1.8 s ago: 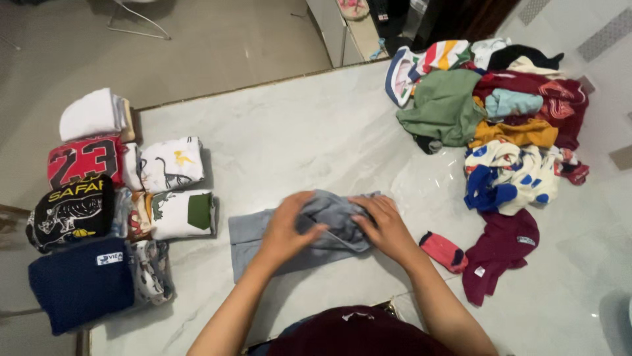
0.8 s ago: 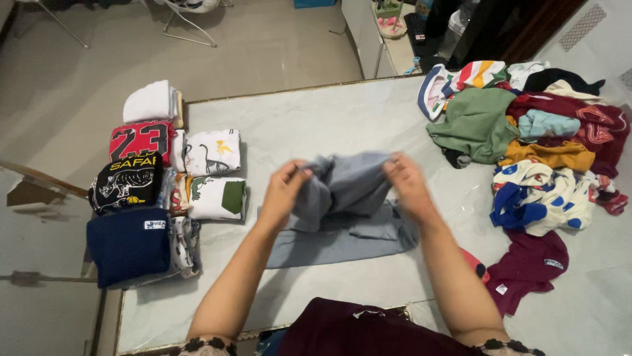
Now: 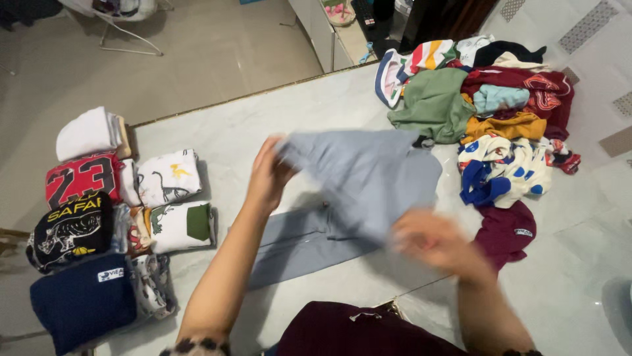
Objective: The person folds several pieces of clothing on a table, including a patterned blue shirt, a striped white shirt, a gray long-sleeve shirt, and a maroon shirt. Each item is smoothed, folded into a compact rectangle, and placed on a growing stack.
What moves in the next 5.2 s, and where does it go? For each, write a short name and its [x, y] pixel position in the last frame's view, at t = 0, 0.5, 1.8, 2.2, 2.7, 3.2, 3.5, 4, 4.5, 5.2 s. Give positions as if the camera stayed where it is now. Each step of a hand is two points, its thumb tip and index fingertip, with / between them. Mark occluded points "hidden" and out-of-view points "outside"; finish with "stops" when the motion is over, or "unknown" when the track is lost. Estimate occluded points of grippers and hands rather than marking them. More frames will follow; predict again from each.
gray-blue shorts: [370, 180] [306, 225] [301, 192] [295, 188] [294, 192] [287, 191] [299, 235] stops
left hand: [276, 149]/[286, 143] [259, 289]/[266, 269] [244, 207]/[217, 192] [255, 222]/[231, 213] [252, 218]/[247, 230] [239, 213]/[220, 208] [245, 258]/[226, 244] [247, 257]/[220, 248] [255, 263]/[236, 264] [248, 258]/[237, 262]
right hand: [396, 248]/[399, 236] [374, 295]/[367, 275] [331, 155]/[339, 134] [359, 202]/[344, 189] [352, 192]/[344, 184] [360, 191]/[351, 180] [369, 250]/[357, 240] [356, 224]/[365, 206] [350, 231]/[351, 219] [356, 224]/[358, 214]

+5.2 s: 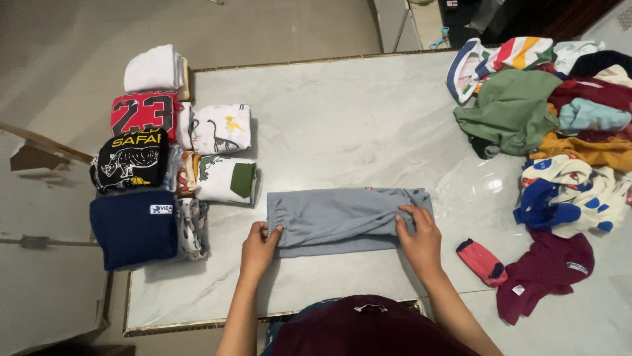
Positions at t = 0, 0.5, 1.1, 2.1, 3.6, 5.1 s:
gray-blue shorts: [340, 217] [345, 215] [343, 205] [360, 202] hidden hidden
gray-blue long-sleeve shirt: [348, 245] [354, 243] [358, 225] [345, 217] [346, 204] [363, 213]
left hand: [281, 228]/[268, 229] [341, 238]/[335, 207] [350, 241]/[338, 209] [367, 239]/[366, 216] [352, 289]/[359, 281] [357, 238]/[352, 234]
right hand: [398, 219]/[401, 209] [393, 225]/[427, 201] [394, 192]/[406, 173] [437, 208]/[449, 198] [360, 196]/[340, 181] [372, 194]/[383, 195]

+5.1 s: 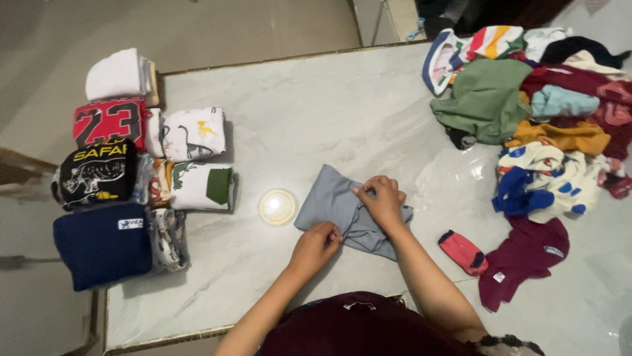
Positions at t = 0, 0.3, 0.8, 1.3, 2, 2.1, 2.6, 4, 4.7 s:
gray-blue long-sleeve shirt: [348, 213] [352, 213] [358, 212] [338, 209] [335, 199] [332, 202] [323, 199] [218, 265] [214, 276]
left hand: [342, 238]/[337, 235] [352, 217]/[340, 203] [350, 209]/[348, 208] [335, 218]/[336, 208] [345, 210]/[344, 207] [343, 212]/[343, 210] [358, 234]/[364, 219] [198, 267]/[178, 262] [102, 249]/[105, 233]
right hand: [356, 192]/[366, 192] [388, 201]/[408, 185] [389, 225]/[394, 222] [351, 234]/[343, 221] [335, 239]/[334, 225] [335, 243]/[333, 220] [327, 239]/[314, 220] [231, 228]/[237, 209] [152, 228]/[174, 213]

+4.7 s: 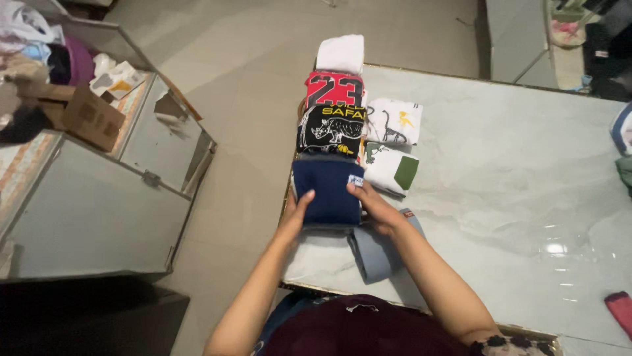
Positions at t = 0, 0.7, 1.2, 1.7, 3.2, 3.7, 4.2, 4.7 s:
folded clothes stack with navy top: [328, 191] [415, 225] [382, 230] [338, 189] [330, 177] stops
left hand: [308, 189]/[294, 176] [396, 235]/[370, 207] [367, 235]/[333, 211] [315, 187]/[307, 172] [318, 178]/[291, 151] [336, 188]/[336, 159] [334, 204]/[327, 168] [339, 219]/[336, 183]
right hand: [350, 186]/[350, 181] [443, 207]/[420, 200] [408, 214]/[392, 203] [364, 181]/[360, 174] [342, 194]/[346, 163] [342, 188]/[342, 159] [335, 207]/[347, 160] [360, 207]/[378, 162]

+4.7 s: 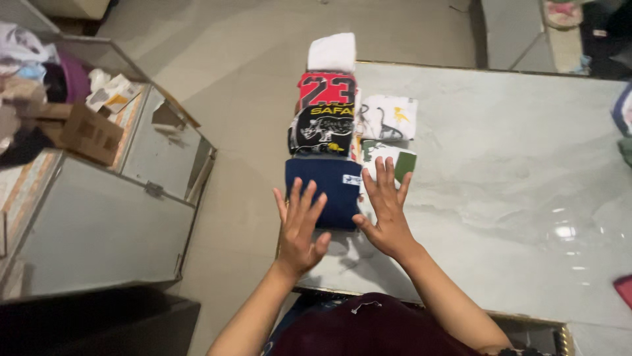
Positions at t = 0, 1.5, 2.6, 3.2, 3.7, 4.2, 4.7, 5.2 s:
maroon sleeveless shirt: hidden outside outside [554, 231] [508, 244] [513, 256] [508, 240] [524, 218]
left hand: [330, 231]/[324, 195] outside [580, 195]/[619, 222] [464, 213]/[464, 209] [425, 239]/[420, 212] [456, 211]/[455, 200] [463, 188]/[460, 178] [525, 173]/[521, 169]
right hand: [351, 216]/[364, 170] outside [609, 293]/[607, 265] outside [541, 297]/[542, 272] [605, 250]/[618, 240] [570, 215]/[576, 207] [622, 203]/[621, 201]

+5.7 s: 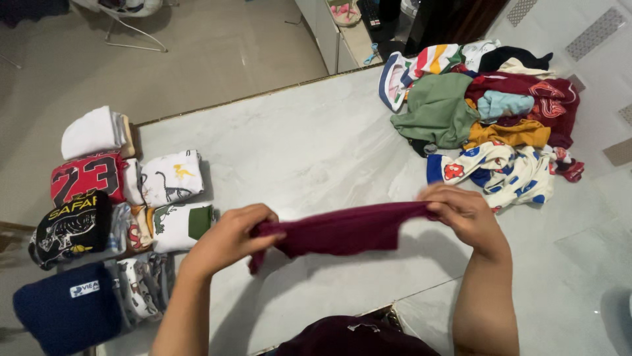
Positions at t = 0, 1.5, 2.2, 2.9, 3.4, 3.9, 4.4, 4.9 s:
maroon sleeveless shirt: [341, 229] [320, 226] [322, 218] [319, 209] [320, 205] [319, 204] [315, 217] [327, 211]
left hand: [280, 237]/[275, 227] [273, 240]/[262, 218] [273, 279]/[276, 268] [291, 233]/[287, 230] [272, 208]/[269, 201] [250, 198]/[251, 187] [246, 216]/[246, 206] [300, 202]/[297, 194]
right hand: [432, 205]/[433, 206] [355, 236]/[363, 207] [397, 269]/[396, 259] [390, 216]/[392, 210] [388, 195]/[392, 188] [371, 165]/[368, 157] [378, 201]/[377, 192] [407, 209]/[405, 201]

